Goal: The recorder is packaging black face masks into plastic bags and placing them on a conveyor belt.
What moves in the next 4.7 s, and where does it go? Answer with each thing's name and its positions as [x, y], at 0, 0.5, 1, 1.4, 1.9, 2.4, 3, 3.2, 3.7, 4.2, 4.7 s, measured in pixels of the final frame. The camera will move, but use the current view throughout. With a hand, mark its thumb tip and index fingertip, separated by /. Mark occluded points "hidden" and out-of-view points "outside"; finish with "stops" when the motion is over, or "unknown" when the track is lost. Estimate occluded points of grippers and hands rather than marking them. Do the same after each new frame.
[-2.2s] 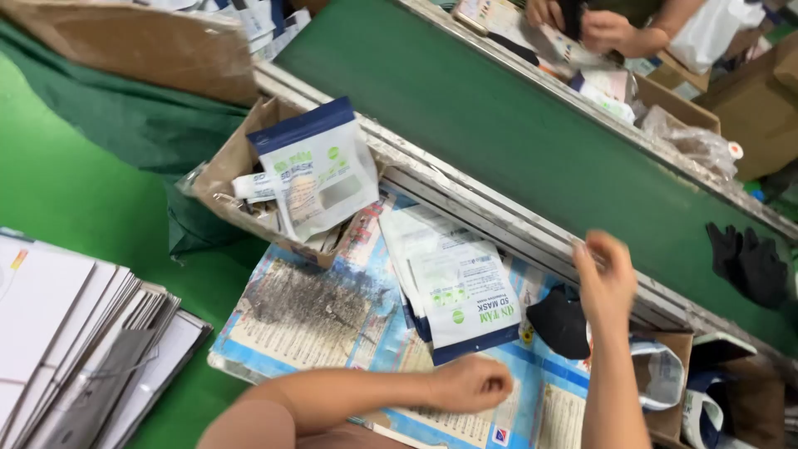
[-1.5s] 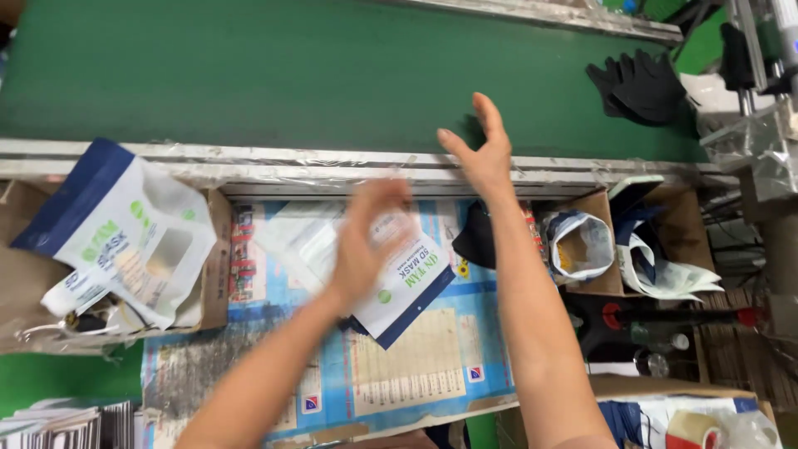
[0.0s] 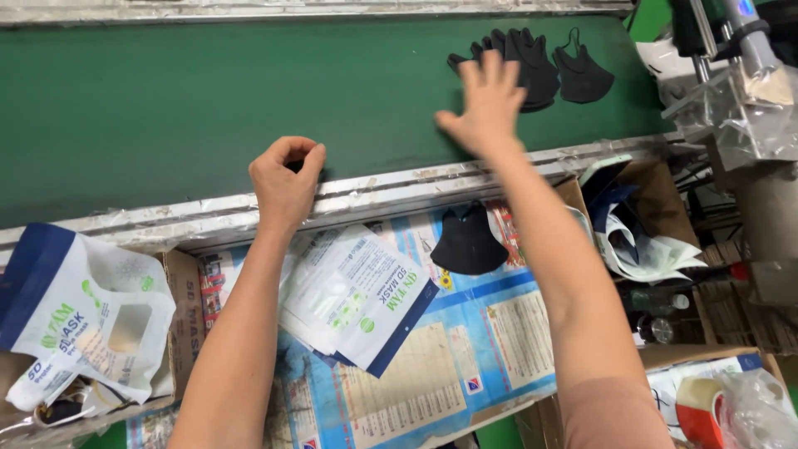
stack of black face masks: [524, 69] [479, 65] [424, 318] [436, 392] [440, 404] outside [455, 412] [445, 419] [485, 361] [475, 348] [469, 369]
white and navy plastic mask bag: [364, 297] [364, 297] [364, 297] [364, 297] [364, 297] [364, 297] [364, 297] [364, 297] [364, 297] [353, 300] [389, 329]
left hand: [319, 146]/[316, 148] [320, 149]/[316, 150] [410, 335]/[401, 307] [417, 441]/[404, 354] [440, 443]/[434, 393] [426, 447]/[440, 416] [406, 407]/[441, 421] [417, 442]/[419, 413] [414, 379]/[423, 362] [394, 351]/[391, 352] [410, 372]/[406, 373]
right hand: [442, 121]/[468, 64] [495, 90]/[493, 69] [431, 360]/[435, 303] [451, 406]/[448, 370] [452, 426]/[450, 389] [444, 433]/[444, 390] [470, 442]/[463, 402] [473, 390]/[450, 392] [467, 377]/[459, 380] [446, 363]/[442, 340] [435, 379]/[437, 363]

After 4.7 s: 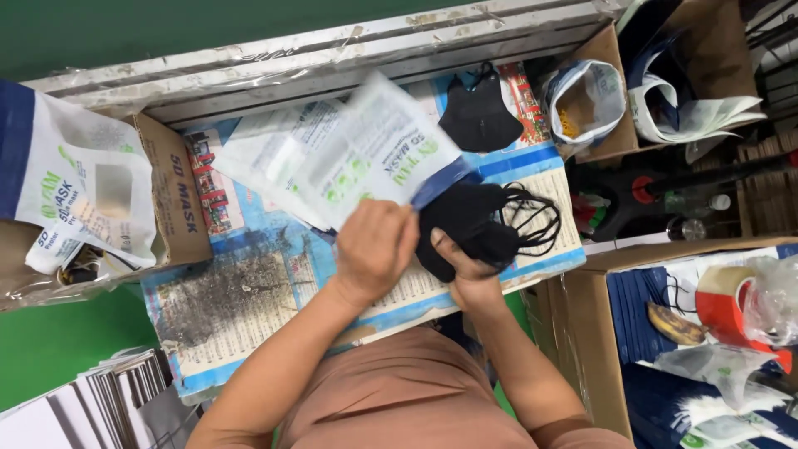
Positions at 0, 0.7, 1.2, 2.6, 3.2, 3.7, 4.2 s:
white and navy plastic mask bag: [380, 156] [404, 228] [404, 284] [418, 273] hidden hidden hidden
left hand: [406, 209]/[400, 206] [454, 281]/[442, 254] [433, 252]/[431, 208] [406, 245]/[395, 231] [240, 136]/[249, 136] [276, 146]/[338, 153] [346, 154]/[389, 146]
right hand: [438, 236]/[441, 222] [458, 255]/[446, 228] [452, 259]/[445, 247] [509, 253]/[504, 240] [463, 206]/[432, 204] [315, 252]/[302, 223] [367, 144]/[365, 129]

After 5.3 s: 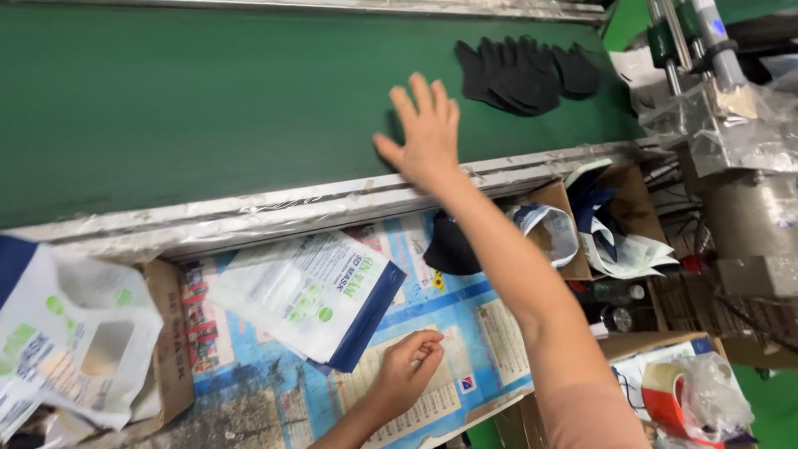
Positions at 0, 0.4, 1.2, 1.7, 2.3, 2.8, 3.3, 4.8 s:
stack of black face masks: [511, 77] [494, 58] [440, 385] outside outside [441, 341] [426, 353] hidden
white and navy plastic mask bag: [318, 297] [318, 297] [318, 297] [318, 297] [318, 297] [302, 307] [316, 305] outside
left hand: [438, 355]/[439, 340] [438, 357]/[439, 347] [416, 390]/[406, 353] [350, 375]/[418, 403] [416, 445]/[434, 414] [353, 358]/[356, 341] [358, 352]/[357, 350] outside/[439, 445]
right hand: [382, 138]/[400, 88] [480, 93]/[491, 73] [467, 399]/[478, 326] outside/[459, 378] [426, 411]/[413, 375] [423, 341]/[409, 334] [398, 358]/[395, 336] [479, 437]/[473, 411]

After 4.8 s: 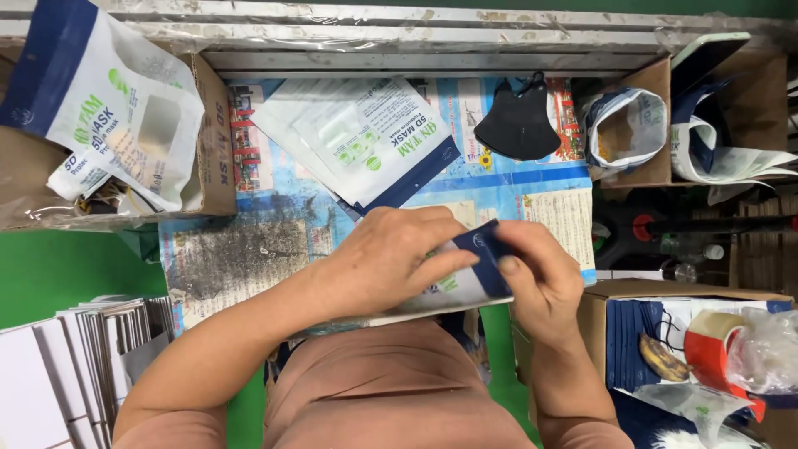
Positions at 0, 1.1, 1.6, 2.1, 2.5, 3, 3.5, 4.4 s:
stack of black face masks: hidden hidden outside outside outside [429, 191] [461, 291] [435, 314]
white and navy plastic mask bag: [455, 274] [429, 266] [217, 0] hidden hidden hidden hidden hidden
left hand: [472, 268]/[462, 243] [452, 252]/[447, 239] outside/[60, 9] [394, 210]/[390, 196] [362, 218]/[360, 209] [415, 211]/[402, 183] [341, 207]/[420, 249] [413, 307]/[440, 288]
right hand: [503, 256]/[503, 232] [466, 286]/[478, 278] [542, 224]/[531, 238] [458, 2]/outside outside [443, 238]/[450, 167] [453, 290]/[456, 242] [437, 298]/[427, 254]

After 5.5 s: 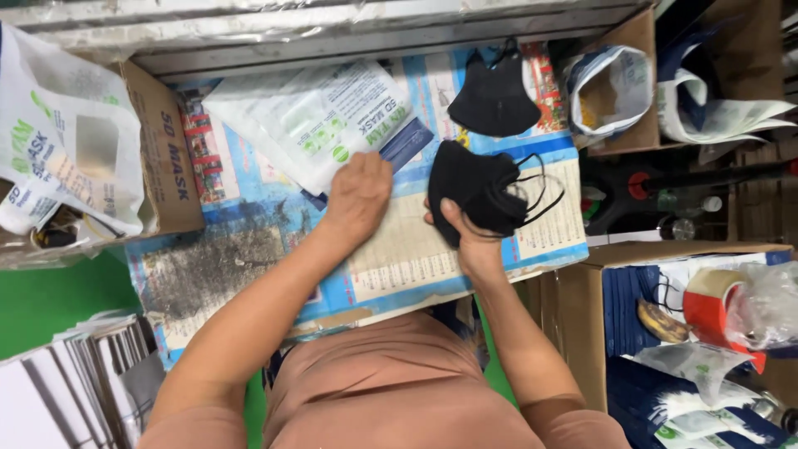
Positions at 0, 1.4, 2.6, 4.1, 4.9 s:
stack of black face masks: [476, 190] [454, 208] [432, 234] hidden hidden
white and navy plastic mask bag: [337, 125] [192, 196] [310, 175] [389, 236] [439, 302]
left hand: [376, 183]/[377, 178] [246, 290]/[210, 291] [318, 252]/[316, 239] [432, 308]/[432, 275] [448, 322]/[448, 312]
right hand: [442, 203]/[445, 186] [430, 221]/[435, 188] [430, 244]/[431, 231] [427, 275]/[423, 253] [455, 322]/[456, 308]

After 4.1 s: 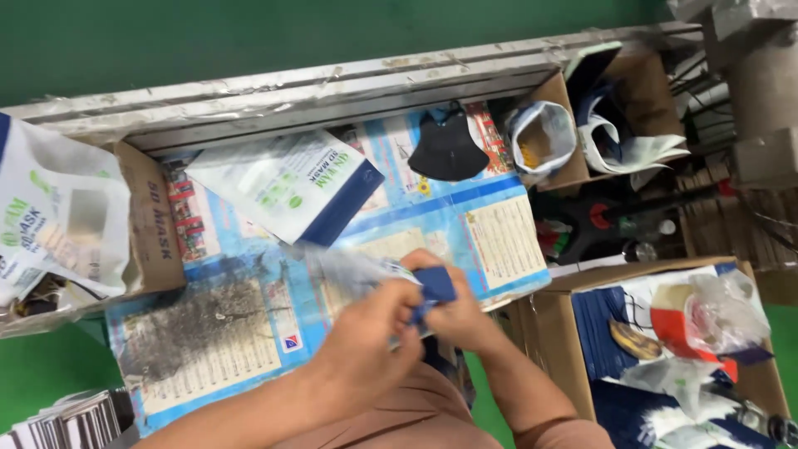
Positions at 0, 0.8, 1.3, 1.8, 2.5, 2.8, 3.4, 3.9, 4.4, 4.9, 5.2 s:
white and navy plastic mask bag: [368, 277] [420, 333] [404, 326] [429, 260] [13, 163] outside outside outside outside hidden hidden
left hand: [407, 326]/[404, 295] [419, 330]/[419, 323] [400, 323]/[396, 311] [360, 260]/[358, 240] [338, 273]/[339, 265] [376, 290]/[373, 291] [368, 286]/[366, 287] [367, 279]/[365, 280] [367, 275]/[365, 276] [381, 275]/[379, 275] [416, 250]/[415, 247]
right hand: [403, 304]/[397, 283] [429, 336]/[429, 324] [427, 330]/[428, 320] [500, 260]/[493, 255] [419, 259]/[415, 250] [402, 245]/[406, 237] [375, 25]/outside [375, 33]/outside [373, 35]/outside [388, 42]/[410, 0] [392, 41]/[414, 3]

